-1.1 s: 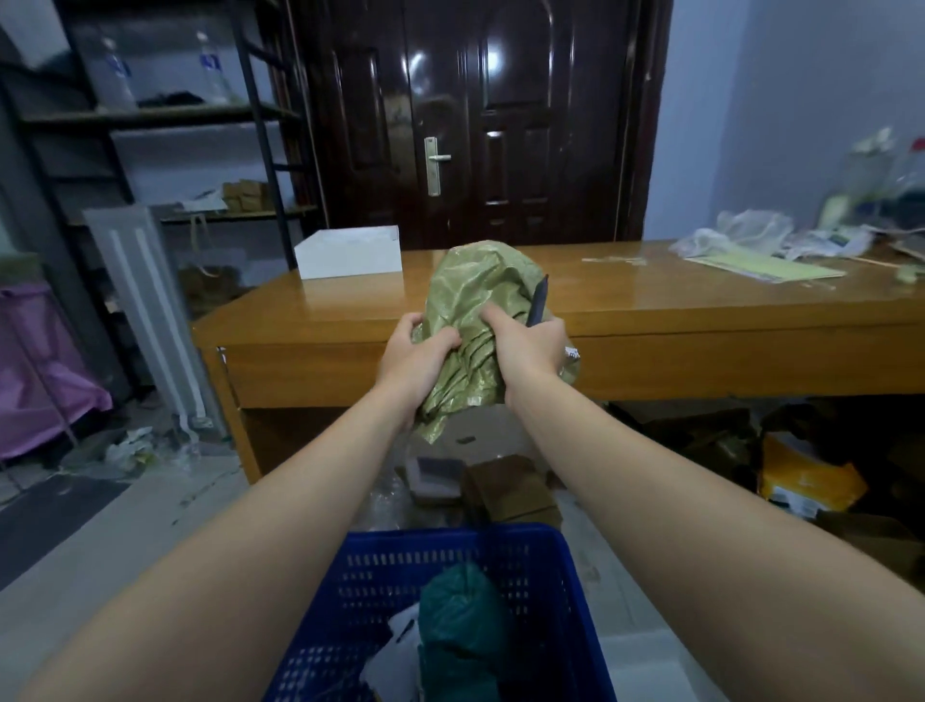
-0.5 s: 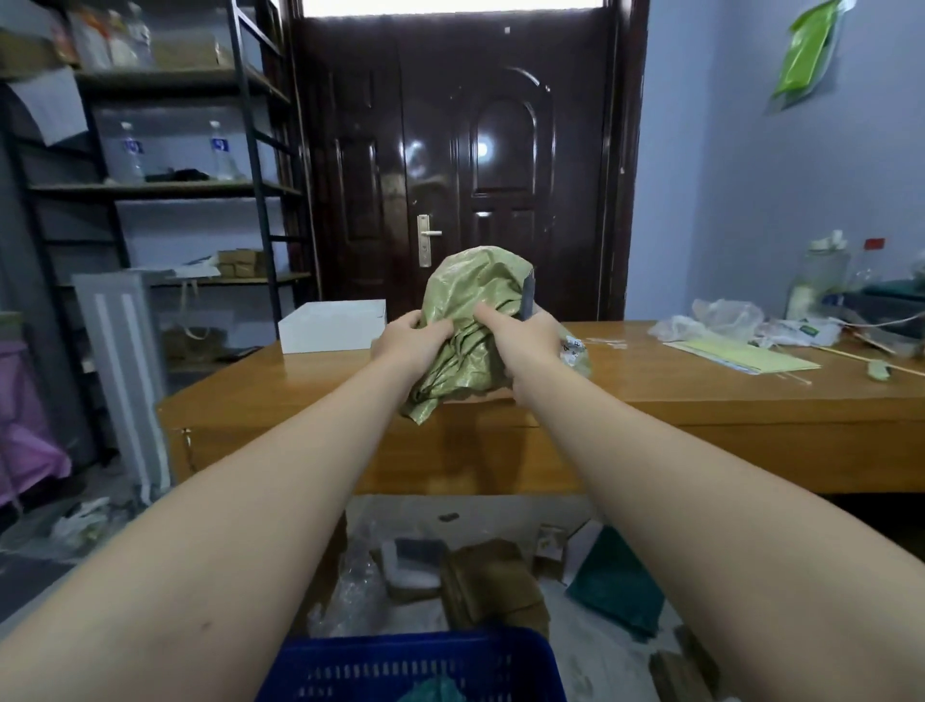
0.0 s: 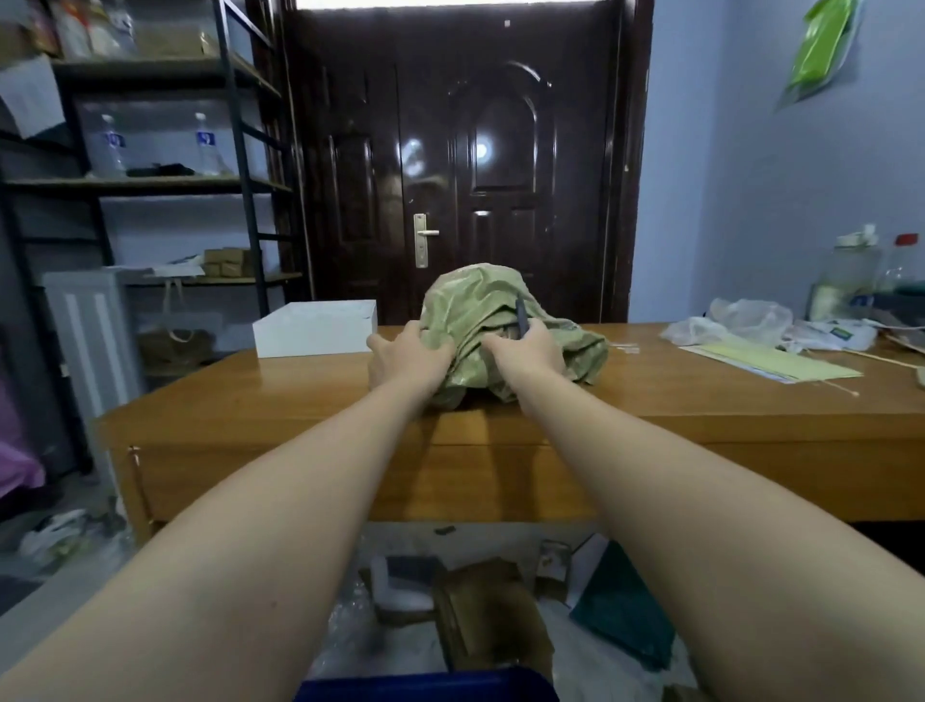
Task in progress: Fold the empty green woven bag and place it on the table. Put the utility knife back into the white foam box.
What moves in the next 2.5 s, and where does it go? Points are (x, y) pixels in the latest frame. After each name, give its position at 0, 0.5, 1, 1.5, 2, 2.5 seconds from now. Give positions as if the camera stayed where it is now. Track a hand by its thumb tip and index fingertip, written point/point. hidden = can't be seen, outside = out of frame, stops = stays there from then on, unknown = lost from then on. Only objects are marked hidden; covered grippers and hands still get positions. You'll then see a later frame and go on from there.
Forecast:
black utility knife: (522, 321) (517, 329) (580, 432) (719, 645) outside outside
left hand: (451, 341)/(428, 331) (443, 329)/(429, 309) (540, 399)/(542, 409) (701, 620)/(695, 609) outside outside
right hand: (481, 331)/(508, 329) (501, 344)/(499, 346) (578, 436)/(563, 432) (728, 654)/(719, 671) outside outside

